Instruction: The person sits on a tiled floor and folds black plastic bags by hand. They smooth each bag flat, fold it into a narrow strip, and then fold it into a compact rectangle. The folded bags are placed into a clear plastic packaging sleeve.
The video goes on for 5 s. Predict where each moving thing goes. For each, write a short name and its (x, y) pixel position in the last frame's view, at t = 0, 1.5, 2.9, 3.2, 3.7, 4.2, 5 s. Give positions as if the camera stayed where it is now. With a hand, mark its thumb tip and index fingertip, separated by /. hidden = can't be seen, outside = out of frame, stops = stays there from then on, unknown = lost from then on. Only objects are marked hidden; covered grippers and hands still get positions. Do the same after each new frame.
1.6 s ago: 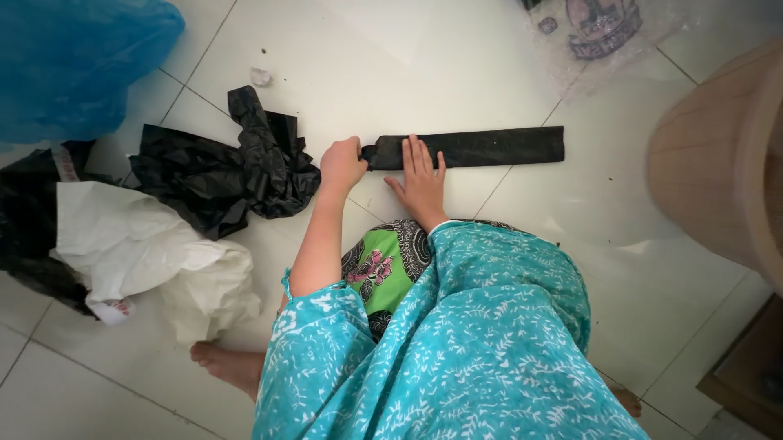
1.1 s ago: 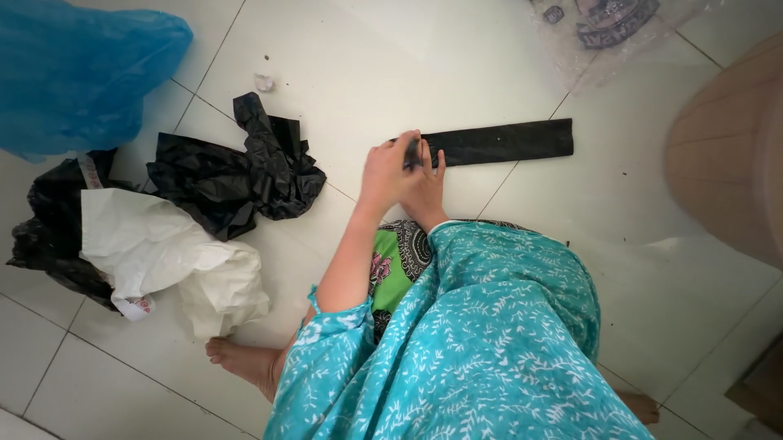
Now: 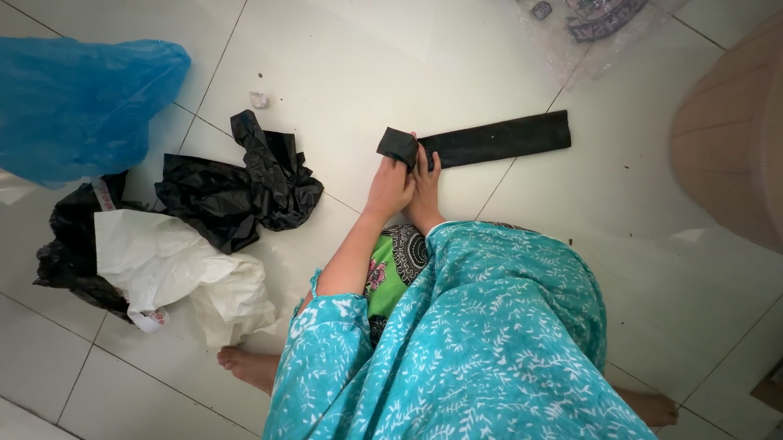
folded black plastic bag: (475, 142) (472, 138) (471, 133) (457, 125) (437, 127) (420, 137) (428, 130)
left hand: (410, 176)/(411, 148) (434, 184)/(431, 152) (404, 163)/(395, 158) (390, 167)/(385, 159) (378, 175)/(394, 170) (380, 132)/(399, 144) (416, 154)/(407, 145)
right hand: (393, 179)/(399, 148) (419, 153)/(449, 123) (424, 178)/(432, 152) (428, 180)/(424, 154) (416, 185)/(407, 166) (412, 180)/(420, 183) (436, 133)/(432, 134)

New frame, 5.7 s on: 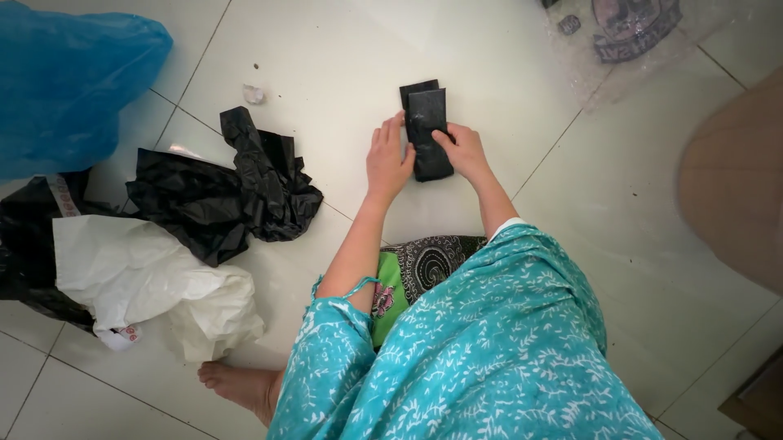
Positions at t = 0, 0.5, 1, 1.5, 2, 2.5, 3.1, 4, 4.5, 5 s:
folded black plastic bag: (427, 131) (427, 127) (431, 129) (427, 130) (424, 132) (424, 130) (452, 130) (622, 124) (571, 168) (547, 220)
clear printed plastic sleeve with black bags inside: (626, 33) (626, 33) (626, 33) (626, 33) (626, 33) (626, 33) (626, 33) (626, 33) (551, 146) (507, 135)
left hand: (408, 146)/(401, 111) (424, 151)/(416, 110) (426, 149)/(422, 114) (422, 146)/(420, 113) (420, 148)/(418, 114) (420, 150)/(417, 114) (423, 148)/(407, 109) (540, 138)/(553, 98) (482, 192)/(471, 165) (474, 189)/(478, 178)
right hand: (434, 133)/(439, 138) (433, 122)/(446, 131) (468, 124)/(463, 125) (442, 176)/(453, 150) (414, 167)/(431, 127) (427, 138)/(444, 126) (457, 132)/(461, 100) (623, 137)/(648, 105) (576, 181)/(587, 151) (557, 230)/(565, 201)

